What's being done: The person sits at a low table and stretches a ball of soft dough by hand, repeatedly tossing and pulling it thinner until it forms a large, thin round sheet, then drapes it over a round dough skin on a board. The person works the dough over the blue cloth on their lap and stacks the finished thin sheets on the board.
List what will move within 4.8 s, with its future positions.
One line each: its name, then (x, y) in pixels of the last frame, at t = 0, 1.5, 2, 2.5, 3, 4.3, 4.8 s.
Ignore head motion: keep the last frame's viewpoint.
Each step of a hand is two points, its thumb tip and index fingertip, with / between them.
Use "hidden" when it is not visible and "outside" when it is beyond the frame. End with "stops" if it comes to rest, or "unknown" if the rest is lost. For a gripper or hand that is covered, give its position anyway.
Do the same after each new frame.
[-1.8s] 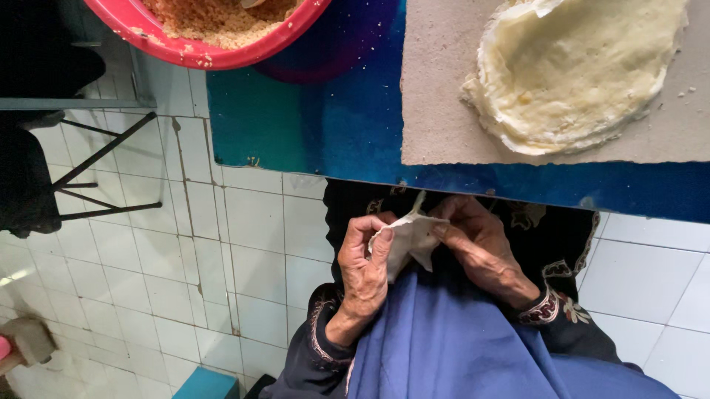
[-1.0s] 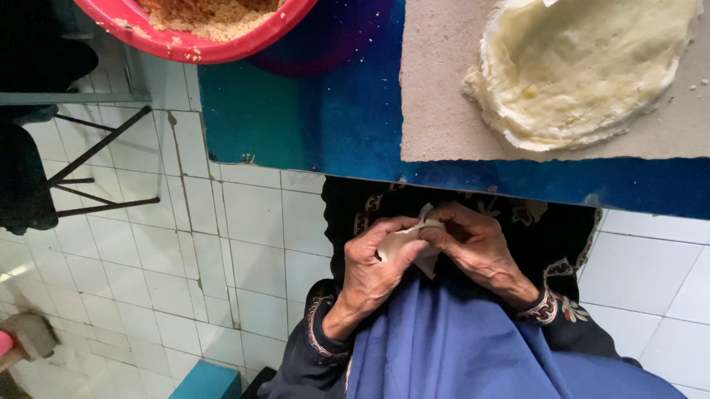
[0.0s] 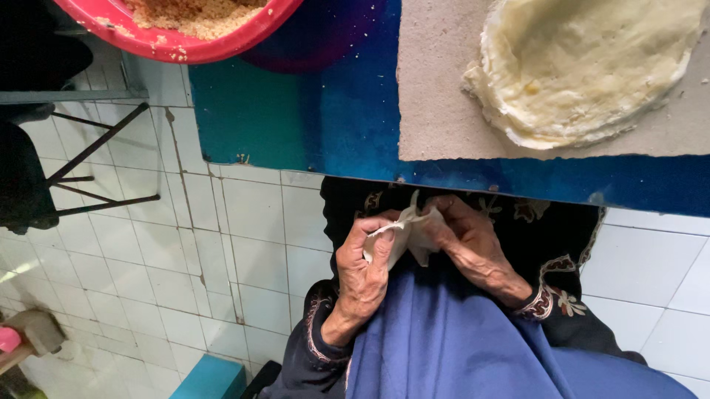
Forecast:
thin round dough sheet: (393, 237) (394, 237) (394, 228) (386, 225) (385, 234) (380, 226) (388, 61)
thin round dough sheet: (423, 232) (435, 226) (443, 203) (433, 203) (438, 206) (495, 200) (509, 26)
left hand: (391, 231)/(393, 227) (375, 211)/(380, 199) (407, 250)/(383, 182) (404, 252)/(375, 178) (384, 260)/(370, 183) (372, 253)/(369, 194) (391, 73)/outside
right hand: (428, 226)/(425, 218) (424, 260)/(423, 223) (447, 231)/(439, 199) (430, 242)/(427, 189) (441, 232)/(433, 191) (543, 210)/(540, 157) outside

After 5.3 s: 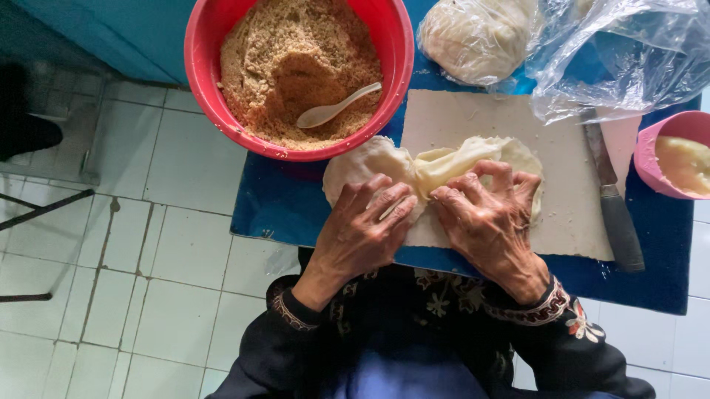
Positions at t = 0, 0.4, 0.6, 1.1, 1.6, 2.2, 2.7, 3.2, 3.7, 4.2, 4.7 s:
thin round dough sheet: (460, 162) (457, 163) (456, 162) (452, 165) (489, 124) (495, 296) (465, 309) (461, 316) (456, 318) (458, 316) (452, 324)
left hand: (406, 219)/(413, 197) (408, 220)/(415, 195) (407, 221)/(417, 193) (408, 221)/(416, 192) (405, 223)/(415, 194) (471, 298)/(467, 239) (465, 291)/(470, 294) (477, 326)/(474, 308) (470, 331)/(470, 316) (469, 338)/(467, 321) (464, 341)/(468, 327)
right hand: (438, 205)/(438, 194) (435, 211)/(440, 200) (433, 212)/(437, 201) (461, 172)/(467, 166) (520, 96)/(517, 101) (543, 266)/(522, 273) (505, 298)/(507, 283) (491, 310)/(505, 294) (490, 309)/(499, 299) (489, 321)/(493, 302) (474, 322)/(482, 304)

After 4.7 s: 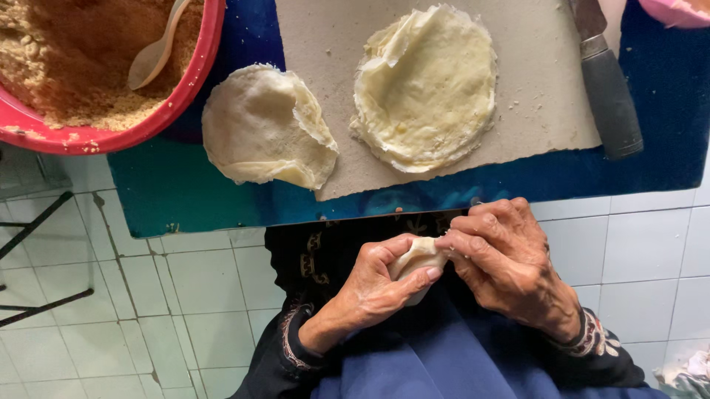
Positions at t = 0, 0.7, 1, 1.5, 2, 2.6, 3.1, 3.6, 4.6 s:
thin round dough sheet: (419, 260) (421, 257) (424, 262) (421, 257) (417, 276) (417, 267) (418, 275) (429, 257) (407, 247)
left hand: (438, 273)/(443, 254) (433, 274)/(442, 254) (431, 281)/(439, 264) (428, 265)/(436, 254) (422, 272)/(431, 269) (428, 281)/(432, 268) (411, 261)/(424, 266) (420, 255)/(416, 243) (394, 240)/(387, 236)
right hand: (442, 254)/(443, 238) (442, 257)/(443, 240) (445, 247)/(453, 234) (437, 256)/(442, 240) (442, 258)/(447, 240) (446, 253)/(446, 241) (448, 280)/(438, 251) (455, 269)/(447, 242) (449, 253)/(446, 248)

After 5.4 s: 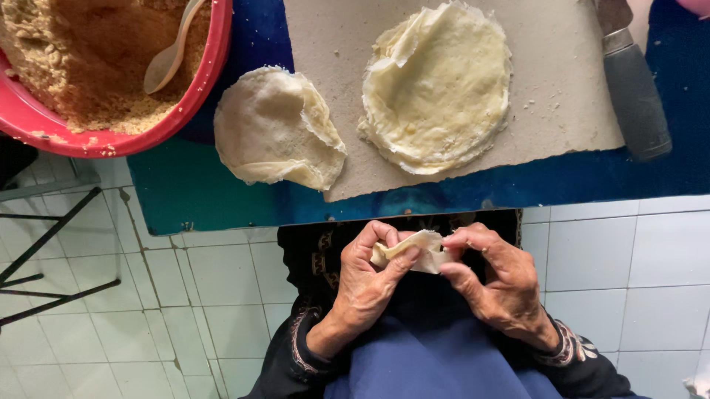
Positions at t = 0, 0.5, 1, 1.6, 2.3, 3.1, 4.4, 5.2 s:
thin round dough sheet: (277, 129) (277, 129) (277, 129) (277, 129) (277, 129) (277, 129) (301, 124) (330, 113)
thin round dough sheet: (416, 252) (416, 256) (411, 258) (432, 273) (515, 102) (436, 91) (424, 98) (433, 91)
left hand: (416, 251)/(400, 249) (414, 255)/(395, 254) (422, 261)/(414, 252) (423, 271)/(419, 259) (428, 117)/(426, 96) (411, 150)/(409, 142) (298, 130)/(236, 84) (327, 119)/(291, 66)
right hand: (443, 264)/(452, 237) (453, 257)/(450, 252) (448, 266)/(444, 250) (454, 269)/(439, 254) (542, 104)/(549, 80) (466, 133)/(458, 99) (443, 79)/(445, 33) (469, 65)/(467, 23)

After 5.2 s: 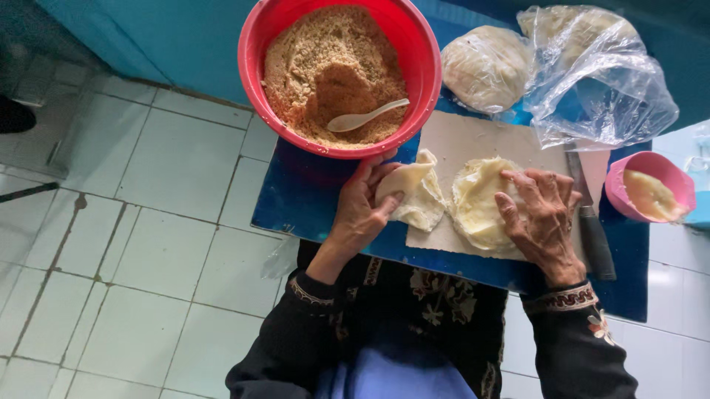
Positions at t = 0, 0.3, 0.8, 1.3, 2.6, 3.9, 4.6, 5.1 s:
thin round dough sheet: (413, 192) (410, 192) (376, 296) (389, 312) (433, 321) (423, 318) stops
left hand: (404, 196)/(396, 155) (388, 197)/(394, 172) (347, 280)/(352, 275) (363, 286)/(377, 275) (438, 356)/(435, 305) (422, 347)/(420, 333) (420, 345)/(418, 335) (412, 336)/(415, 333)
right hand: (500, 198)/(506, 175) (438, 213)/(449, 185) (404, 311)/(405, 280) (423, 322)/(420, 303) (438, 340)/(436, 327) (436, 339)/(433, 330) (432, 345)/(434, 332) (428, 346)/(434, 333)

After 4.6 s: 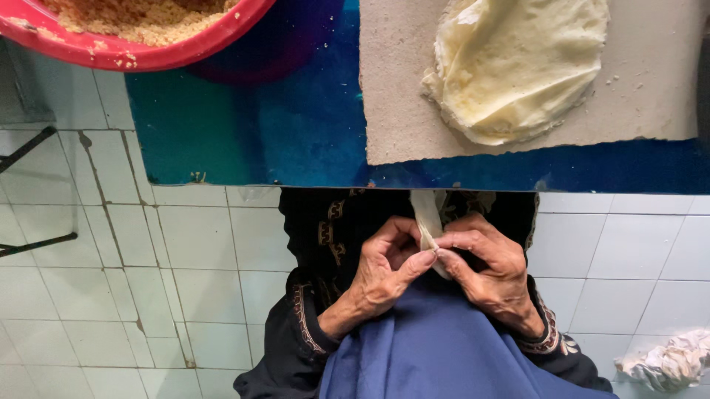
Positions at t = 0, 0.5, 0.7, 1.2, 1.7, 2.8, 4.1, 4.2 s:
thin round dough sheet: (428, 223) (430, 223) (428, 226) (440, 237) (445, 244) (442, 249) (426, 255) (428, 257)
left hand: (427, 253)/(425, 241) (418, 242)/(425, 235) (426, 246)/(429, 239) (421, 245)/(423, 226) (430, 251)/(433, 241) (393, 236)/(403, 224) (426, 245)/(423, 237) (423, 242)/(420, 234)
right hand: (441, 253)/(442, 240) (436, 255)/(441, 242) (441, 252)/(447, 237) (463, 240)/(453, 234) (460, 248)/(460, 224) (494, 232)/(488, 217) (453, 244)/(449, 236) (456, 242)/(450, 234)

